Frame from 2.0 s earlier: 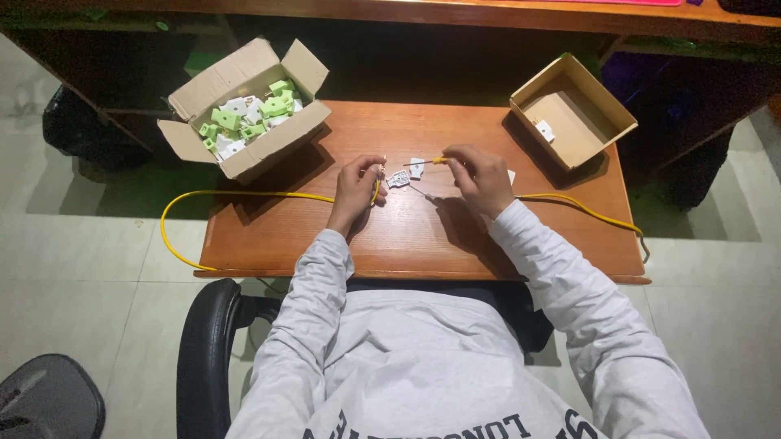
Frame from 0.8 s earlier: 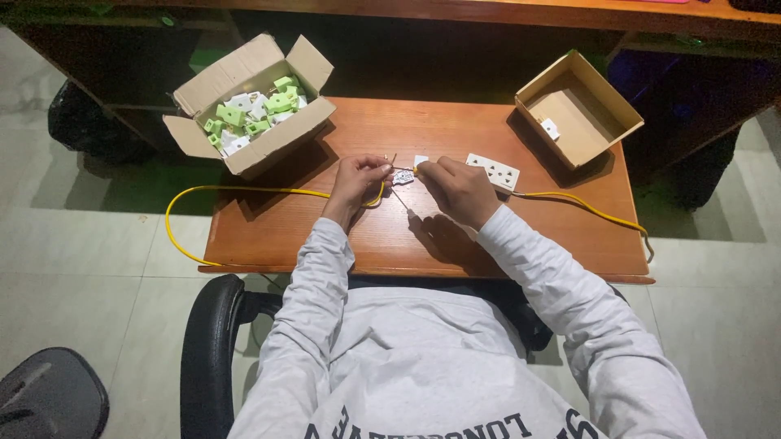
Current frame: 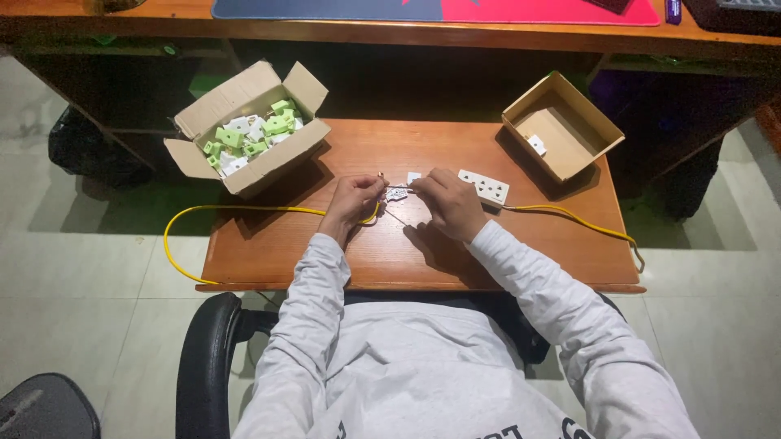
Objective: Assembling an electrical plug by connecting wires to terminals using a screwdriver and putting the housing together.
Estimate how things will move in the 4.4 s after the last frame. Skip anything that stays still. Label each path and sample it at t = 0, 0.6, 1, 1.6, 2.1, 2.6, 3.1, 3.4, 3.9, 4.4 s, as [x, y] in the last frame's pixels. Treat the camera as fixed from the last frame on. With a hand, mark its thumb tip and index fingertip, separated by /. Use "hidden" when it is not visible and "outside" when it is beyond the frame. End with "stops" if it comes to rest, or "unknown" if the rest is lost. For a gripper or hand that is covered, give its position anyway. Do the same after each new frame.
yellow-handled screwdriver: [412, 188] [414, 188] [416, 188] [420, 188] [431, 183] [424, 191] [417, 199] [414, 204] [424, 203] [426, 202]
brass plug pin: [382, 178] [381, 178] [382, 178] [388, 183] hidden hidden hidden hidden [402, 206] [404, 206]
left hand: [384, 181]/[384, 181] [387, 182]/[387, 184] [387, 184]/[387, 184] [392, 186]/[391, 184] [399, 201]/[400, 196] [401, 204]/[403, 195] [404, 211]/[401, 181] [402, 215]/[400, 180] [401, 208]/[402, 203] [403, 213]/[406, 205]
right hand: [416, 190]/[413, 187] [421, 188]/[413, 179] [421, 193]/[410, 177] [423, 189]/[408, 175] [413, 191]/[410, 171] [416, 203]/[418, 206] [428, 201]/[425, 192] [405, 207]/[402, 200] stops

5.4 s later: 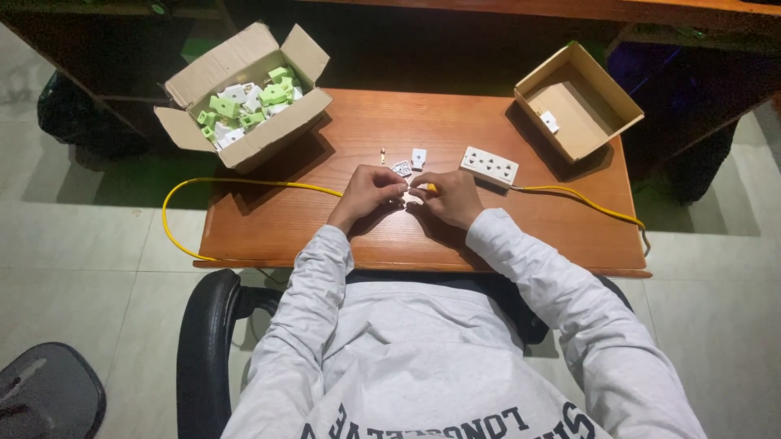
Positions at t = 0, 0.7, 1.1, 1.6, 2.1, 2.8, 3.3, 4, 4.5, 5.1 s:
yellow-handled screwdriver: [430, 187] [435, 181] [436, 182] [442, 177] [451, 170] [458, 163] [459, 164] [428, 169] stops
brass plug pin: [409, 189] hidden hidden hidden [430, 180] stops
brass plug pin: [383, 155] [383, 155] [383, 155] hidden hidden hidden hidden [389, 174] stops
left hand: [411, 193]/[411, 183] [398, 181]/[401, 173] [378, 143]/[372, 130] [389, 162]/[393, 158] [389, 161]/[383, 161] [394, 186]/[397, 191] [375, 151]/[370, 153] [388, 175]/[390, 168] stops
right hand: [413, 190]/[412, 184] [421, 183]/[421, 187] [421, 180]/[424, 185] [427, 176]/[429, 178] [435, 166]/[436, 168] [433, 162]/[435, 164] [435, 159]/[436, 161] [428, 167]/[427, 163] stops

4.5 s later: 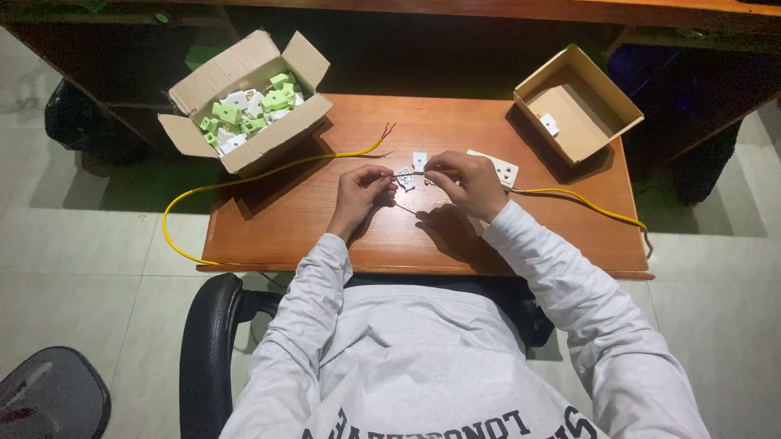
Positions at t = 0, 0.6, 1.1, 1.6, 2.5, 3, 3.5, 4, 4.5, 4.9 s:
yellow-handled screwdriver: [425, 173] [424, 174] [425, 177] [424, 177] [428, 174] [431, 170] [440, 168] [421, 185] [437, 160] [435, 164]
brass plug pin: [428, 183] [428, 183] [428, 183] [428, 183] [428, 183] [428, 183] [428, 183] [420, 188] [412, 193] [407, 192]
left hand: [389, 177]/[390, 170] [389, 175]/[390, 169] [392, 178]/[394, 173] [390, 175]/[391, 172] [390, 177]/[392, 174] [394, 177]/[395, 172] [383, 182]/[384, 178] [381, 183]/[388, 170] [411, 197]/[414, 189] [410, 190]/[408, 181]
right hand: [427, 170]/[425, 166] [425, 174]/[423, 170] [425, 177]/[422, 174] [426, 176]/[426, 173] [428, 177]/[439, 167] [433, 172]/[439, 163] [442, 164]/[456, 178] [432, 190]/[436, 185] [415, 198]/[429, 188] [428, 162]/[434, 190]

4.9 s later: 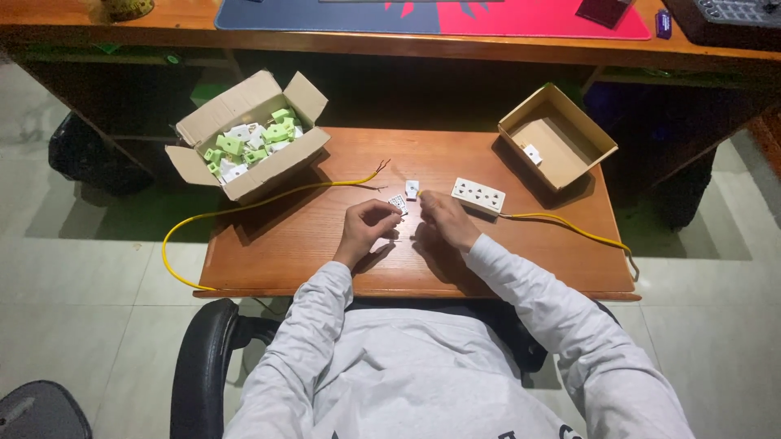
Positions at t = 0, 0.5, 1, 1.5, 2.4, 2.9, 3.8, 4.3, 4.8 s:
right hand: [421, 189]/[428, 216] [430, 192]/[429, 189] [428, 197]/[427, 191] [432, 193]/[431, 190] [428, 201]/[427, 196] [432, 199]/[446, 190] [425, 208]/[437, 181] [425, 211]/[437, 183] [429, 208]/[442, 193]

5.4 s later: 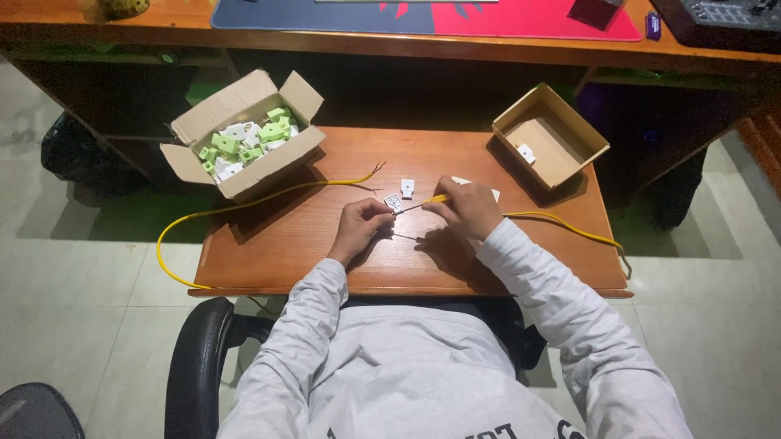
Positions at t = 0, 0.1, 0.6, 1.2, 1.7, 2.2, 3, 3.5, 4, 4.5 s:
yellow-handled screwdriver: [430, 201] [431, 202] [424, 219] [417, 204] stops
brass plug pin: [394, 215] [394, 215] [384, 201] [392, 207] stops
left hand: [398, 217]/[395, 207] [398, 219]/[395, 208] [388, 205]/[381, 195] [394, 209]/[391, 201] [395, 211]/[396, 206] [396, 211]/[396, 207] [396, 213]/[399, 208] [396, 208]/[396, 206] [395, 211]/[397, 208] [375, 222]/[375, 219]
right hand: [428, 204]/[437, 197] [428, 203]/[435, 194] [423, 242]/[421, 231] [397, 245]/[394, 220] stops

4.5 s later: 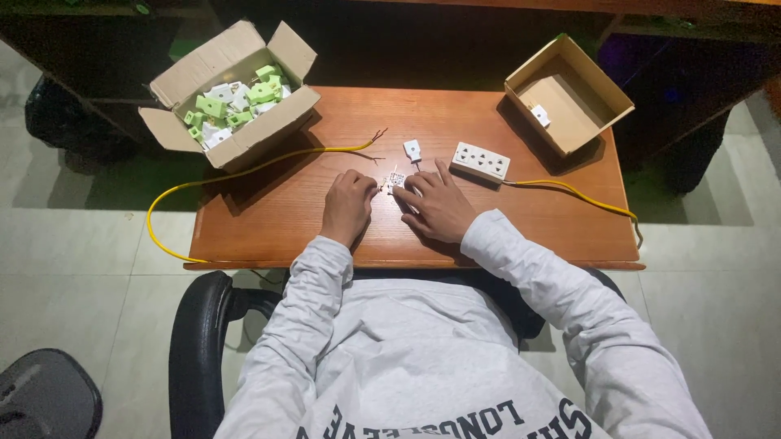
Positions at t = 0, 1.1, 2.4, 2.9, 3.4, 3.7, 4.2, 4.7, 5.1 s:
brass plug pin: [395, 172] hidden hidden hidden hidden hidden hidden [411, 185] [409, 185]
brass plug pin: [378, 190] [402, 181] [409, 180] hidden hidden hidden hidden [410, 178] [409, 178]
left hand: [374, 190]/[374, 187] [401, 187]/[398, 172] [393, 190]/[393, 176] [393, 191]/[393, 177] [393, 191]/[393, 177] [393, 191]/[393, 177] [393, 191]/[394, 178] [392, 192]/[394, 178] [393, 194]/[392, 170]
right hand: [401, 216]/[391, 189] [409, 186]/[402, 181] [415, 177]/[412, 176] [414, 185]/[410, 185] [410, 183]/[405, 180] [406, 190]/[404, 188] [414, 183]/[410, 181] [415, 174]/[409, 169] [408, 154]/[416, 147]

